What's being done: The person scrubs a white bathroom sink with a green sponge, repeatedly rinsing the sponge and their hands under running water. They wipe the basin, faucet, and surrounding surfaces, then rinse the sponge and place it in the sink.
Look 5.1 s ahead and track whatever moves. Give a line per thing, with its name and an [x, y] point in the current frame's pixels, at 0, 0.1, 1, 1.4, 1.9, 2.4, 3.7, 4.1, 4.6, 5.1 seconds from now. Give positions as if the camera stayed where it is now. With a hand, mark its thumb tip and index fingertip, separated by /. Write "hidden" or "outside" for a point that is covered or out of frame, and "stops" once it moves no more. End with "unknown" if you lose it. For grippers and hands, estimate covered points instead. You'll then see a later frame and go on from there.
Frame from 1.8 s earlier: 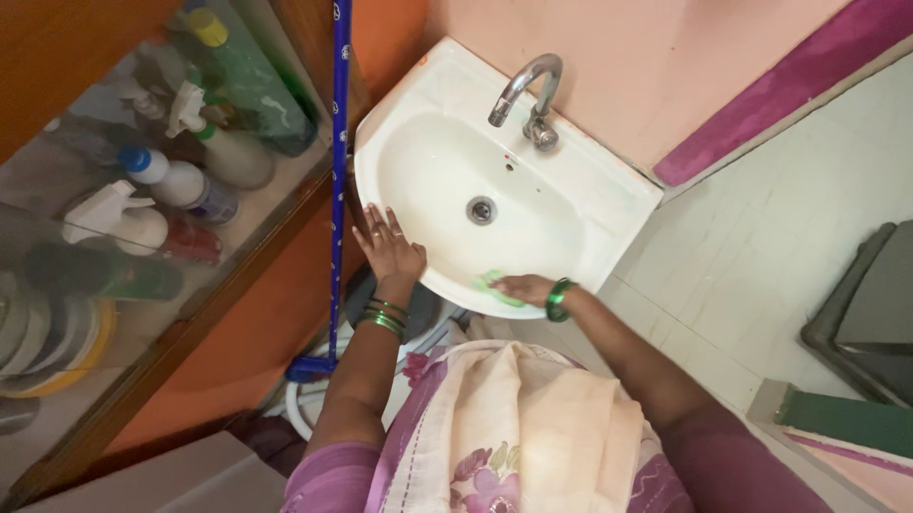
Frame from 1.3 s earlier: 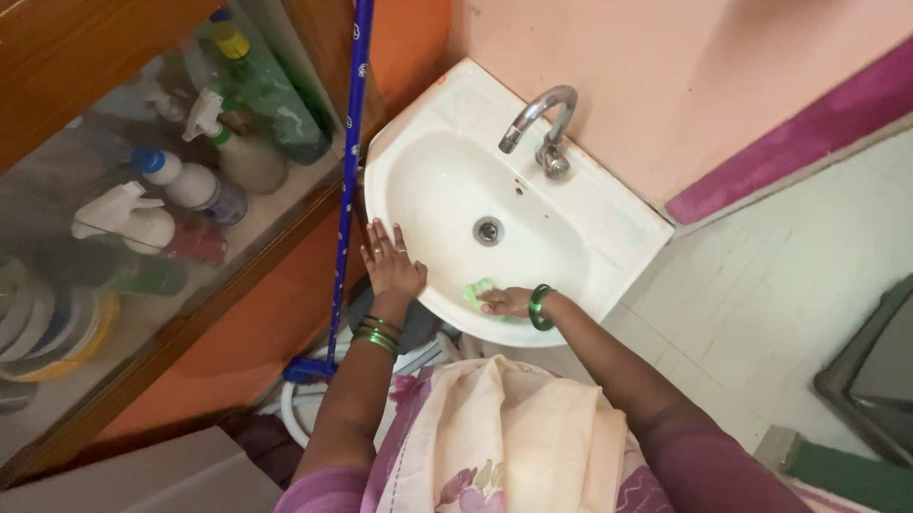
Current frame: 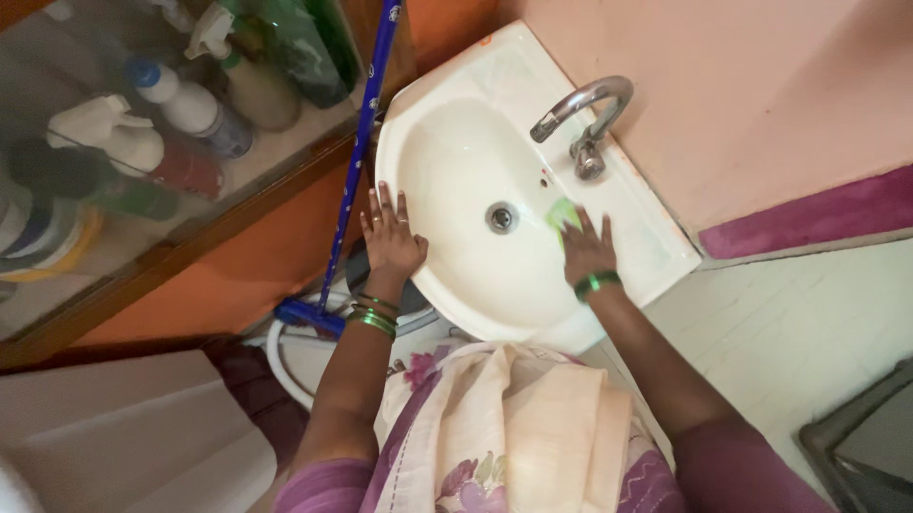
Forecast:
green sponge: [564, 217] [569, 227] [580, 210] [587, 196] [612, 227] [629, 243] [512, 318] [540, 297] [561, 251] [550, 231]
left hand: [417, 238]/[396, 190] [417, 238]/[396, 190] [418, 241]/[398, 193] [417, 238]/[399, 190] [421, 235]/[401, 188] [421, 236]/[401, 190] [421, 239]/[413, 195] [432, 241]/[423, 198] [430, 241]/[424, 203] [423, 245]/[418, 211]
right hand: [572, 253]/[564, 235] [574, 258]/[567, 234] [569, 241]/[594, 189] [567, 232]/[593, 177] [585, 270]/[613, 225] [596, 279]/[631, 242] [502, 350]/[519, 323] [524, 323]/[537, 290] [531, 281]/[543, 258] [547, 261]/[547, 248]

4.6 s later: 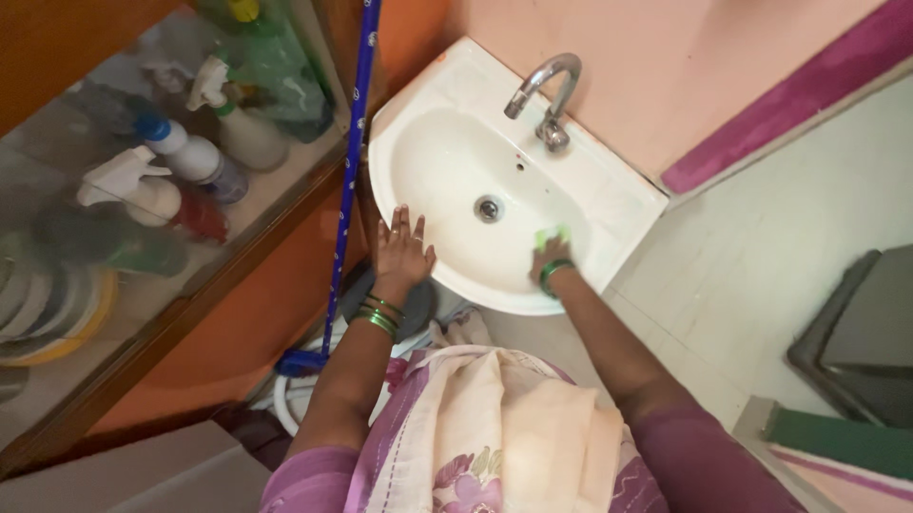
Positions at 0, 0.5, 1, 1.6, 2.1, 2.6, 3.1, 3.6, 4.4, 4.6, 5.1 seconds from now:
green sponge: [551, 238] [537, 222] [507, 221] [471, 199] [467, 173] [462, 171] [461, 169] [458, 174] [434, 125] [474, 90] [409, 129]
left hand: [431, 248]/[419, 215] [425, 253]/[414, 223] [424, 254]/[411, 222] [427, 255]/[401, 215] [421, 246]/[386, 208] stops
right hand: [529, 271]/[536, 249] [540, 250]/[537, 239] [508, 258]/[498, 239] [479, 227]/[467, 193] [472, 208]/[460, 175] [467, 210]/[459, 175] [458, 210]/[455, 171] [458, 206]/[454, 166] [442, 154]/[432, 128] [465, 113]/[479, 90] [403, 153]/[412, 121]

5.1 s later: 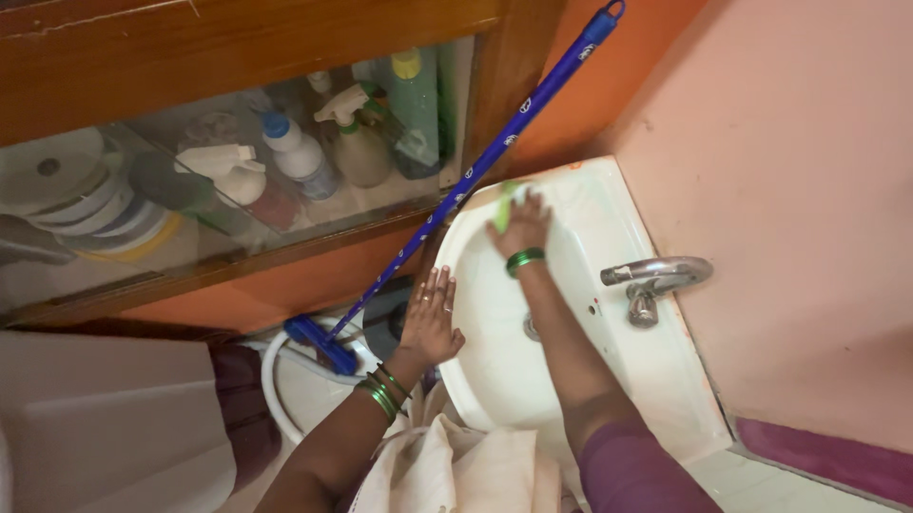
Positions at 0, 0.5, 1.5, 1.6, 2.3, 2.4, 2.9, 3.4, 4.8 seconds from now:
green sponge: [508, 205] [565, 211] [555, 188] [533, 196] [598, 227] [585, 215] [458, 247] [463, 347] [534, 369]
right hand: [489, 224]/[515, 197] [552, 235]/[573, 207] [511, 222]/[557, 187] [500, 229]/[538, 192] [571, 246]/[605, 222] [561, 240]/[592, 210] [479, 287]/[461, 251] [480, 360]/[456, 348] [548, 406]/[530, 375]

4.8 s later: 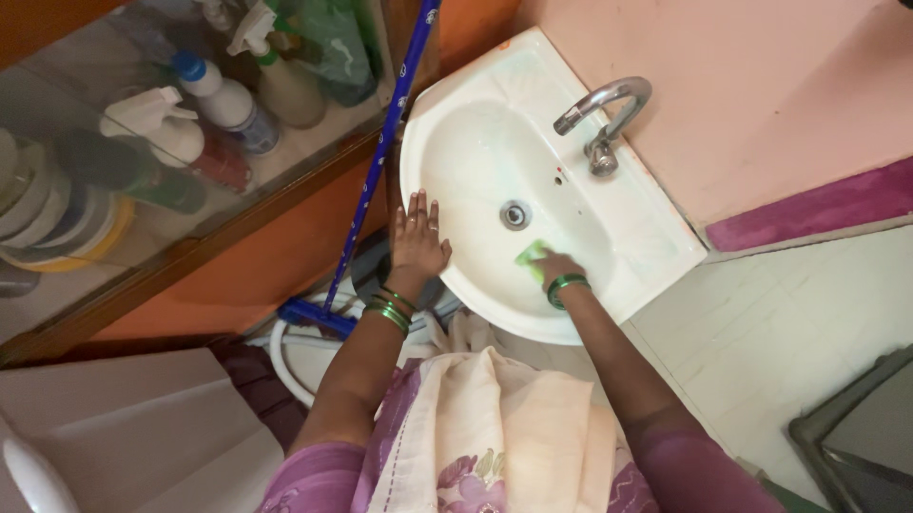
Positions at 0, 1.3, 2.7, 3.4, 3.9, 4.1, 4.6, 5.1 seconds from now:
green sponge: [534, 256] [456, 202] [460, 192] [470, 173] [481, 183] [473, 234] [480, 263] [520, 275]
right hand: [556, 283]/[531, 264] [467, 244]/[448, 217] [467, 220]/[451, 192] [479, 205]/[462, 169] [491, 209]/[474, 182] [483, 243]/[468, 223] [503, 272]/[487, 263] [527, 283]/[520, 279]

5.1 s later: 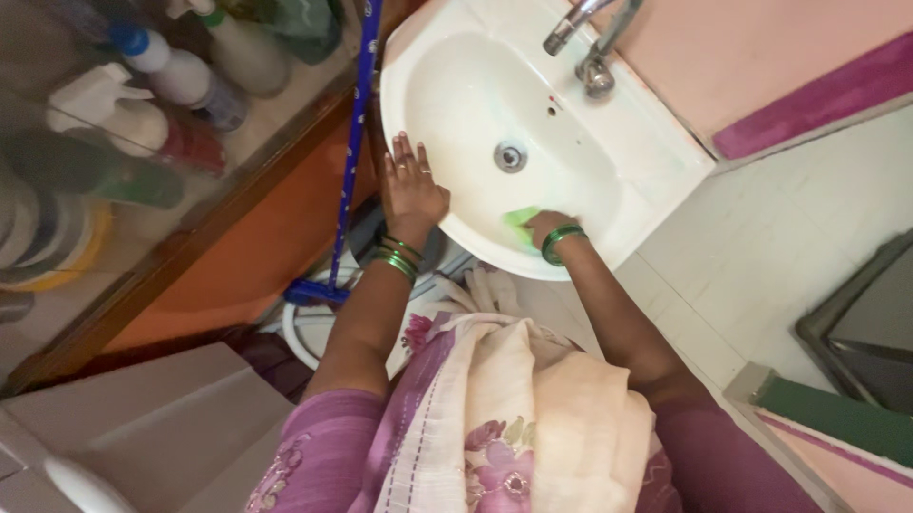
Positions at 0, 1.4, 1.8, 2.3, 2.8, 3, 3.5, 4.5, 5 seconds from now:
green sponge: [522, 224] [647, 155] [598, 107] [609, 111] [649, 152] [651, 163] [632, 177] [628, 169] [640, 156]
right hand: [530, 231]/[522, 228] [629, 179]/[642, 159] [582, 144]/[594, 113] [592, 159]/[604, 111] [654, 170]/[655, 155] [651, 183]/[660, 170] [655, 182]/[665, 167] [651, 174]/[661, 158] [649, 179]/[648, 159]

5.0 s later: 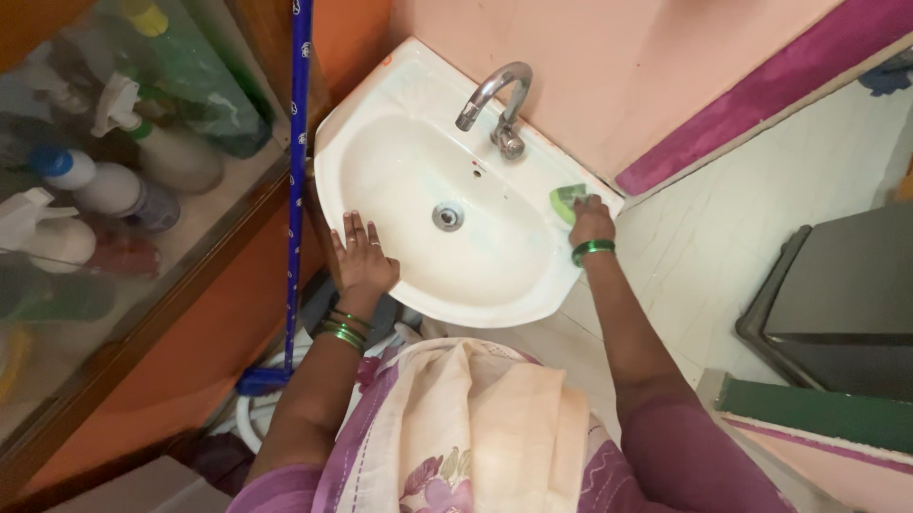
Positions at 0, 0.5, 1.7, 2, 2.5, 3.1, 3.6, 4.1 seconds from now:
green sponge: [568, 201] [575, 199] [509, 170] [550, 193] [515, 176] [533, 255] [502, 249] [510, 248]
right hand: [581, 220]/[576, 203] [578, 217]/[578, 188] [520, 194]/[510, 175] [543, 229]/[550, 192] [513, 213]/[517, 169] [525, 292]/[525, 263] [509, 262]/[506, 253] [518, 268]/[507, 258]

